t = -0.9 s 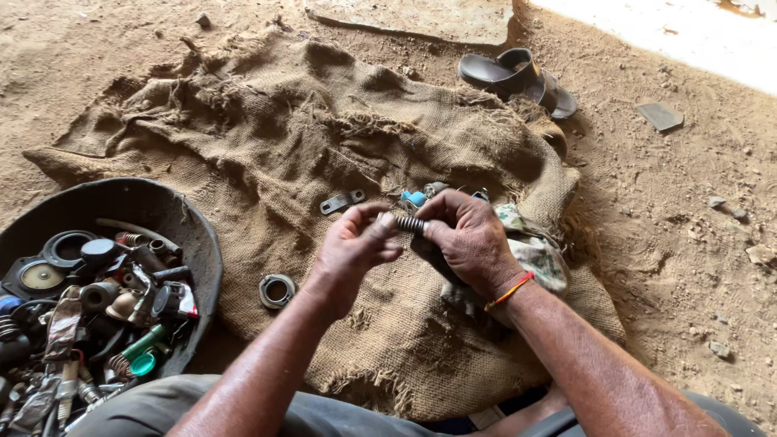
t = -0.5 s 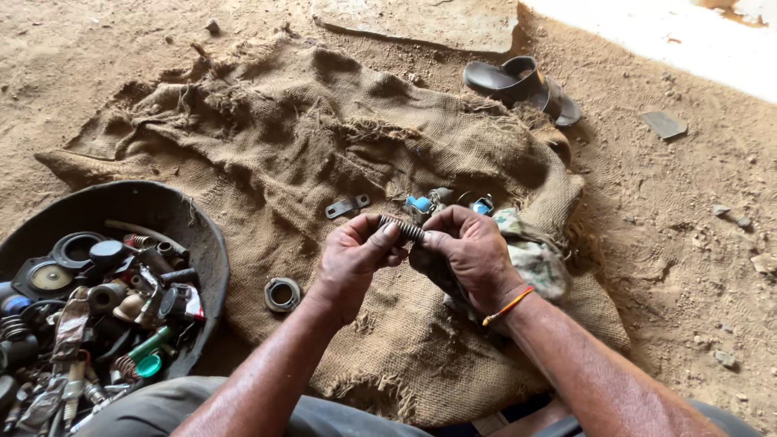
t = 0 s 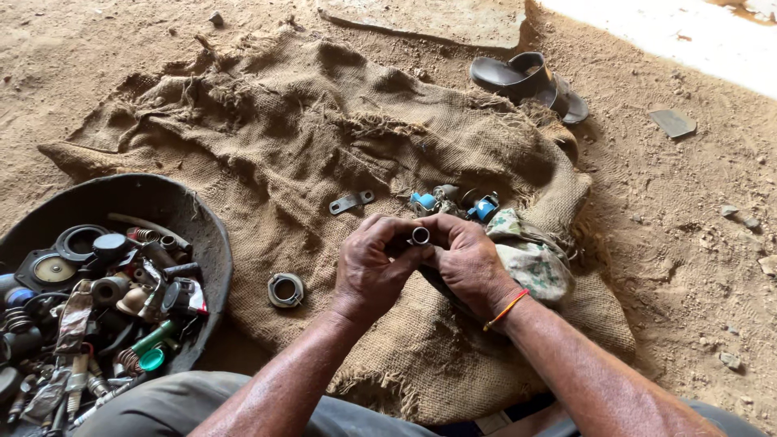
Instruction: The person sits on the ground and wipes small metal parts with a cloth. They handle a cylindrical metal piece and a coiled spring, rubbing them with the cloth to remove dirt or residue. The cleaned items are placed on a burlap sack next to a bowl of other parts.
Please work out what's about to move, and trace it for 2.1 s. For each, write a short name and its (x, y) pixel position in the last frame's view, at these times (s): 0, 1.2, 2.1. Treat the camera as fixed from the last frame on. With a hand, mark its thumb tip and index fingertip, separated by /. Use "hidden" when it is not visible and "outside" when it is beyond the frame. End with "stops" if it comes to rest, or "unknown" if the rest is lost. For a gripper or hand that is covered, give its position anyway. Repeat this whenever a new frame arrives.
coiled metal spring: (420, 235) (420, 227) (420, 252)
left hand: (427, 250)/(420, 233) (416, 242)/(414, 228) (215, 219)/(212, 217)
right hand: (410, 246)/(405, 232) (438, 235)/(423, 221) (436, 258)/(426, 246)

